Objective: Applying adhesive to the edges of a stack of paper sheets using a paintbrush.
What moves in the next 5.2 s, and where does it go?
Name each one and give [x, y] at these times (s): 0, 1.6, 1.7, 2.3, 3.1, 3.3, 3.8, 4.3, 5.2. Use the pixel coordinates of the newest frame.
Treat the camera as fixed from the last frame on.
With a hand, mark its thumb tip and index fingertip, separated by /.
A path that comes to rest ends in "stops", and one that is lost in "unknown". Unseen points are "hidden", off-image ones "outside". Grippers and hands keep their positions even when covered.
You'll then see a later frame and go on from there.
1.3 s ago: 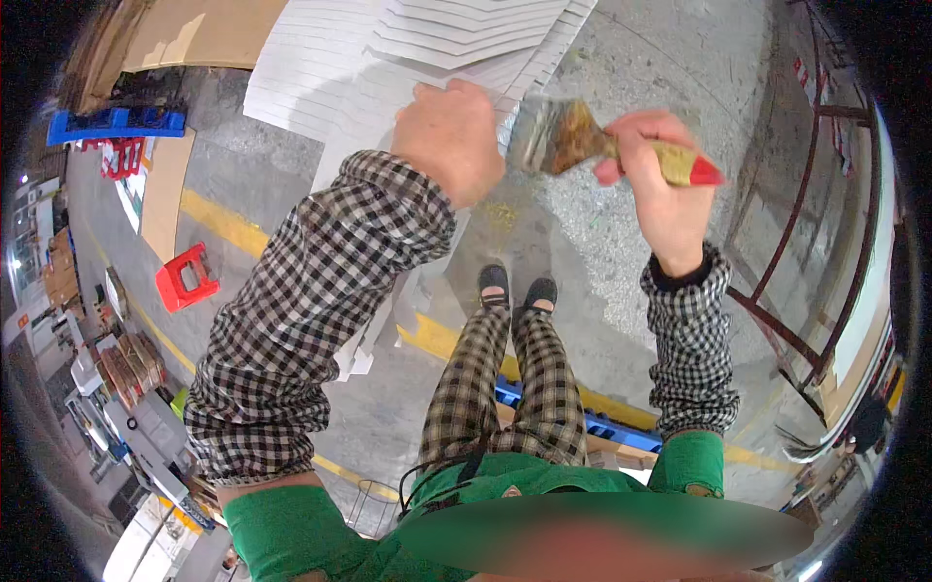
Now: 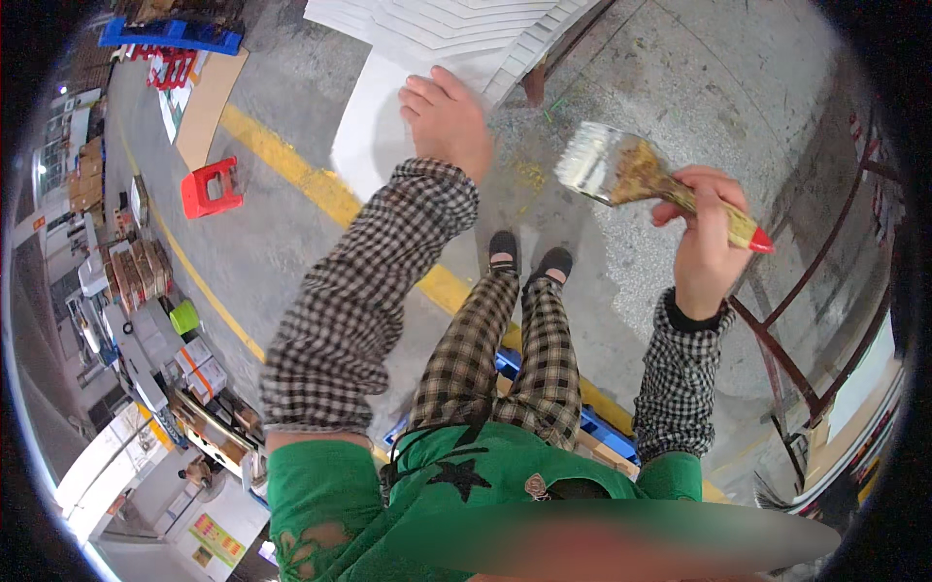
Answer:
wooden paintbrush with red tip: [658, 183] [593, 157] [597, 153] [576, 152] [574, 169] [582, 168] [601, 180] [594, 171] [775, 238]
left hand: [462, 116]/[426, 69] [471, 113]/[462, 109] [471, 113]/[461, 109] [472, 121]/[461, 116] [471, 123]/[461, 119] [471, 125]/[460, 121] [474, 130]/[466, 124] [472, 138]/[466, 134] [538, 165]/[509, 142]
right hand: [707, 187]/[691, 181] [623, 136]/[621, 133] [628, 137]/[626, 135] [612, 156]/[606, 155] [619, 166]/[603, 168] [621, 164]/[604, 164] [647, 171]/[628, 172] [642, 169]/[633, 170] [810, 234]/[794, 233]

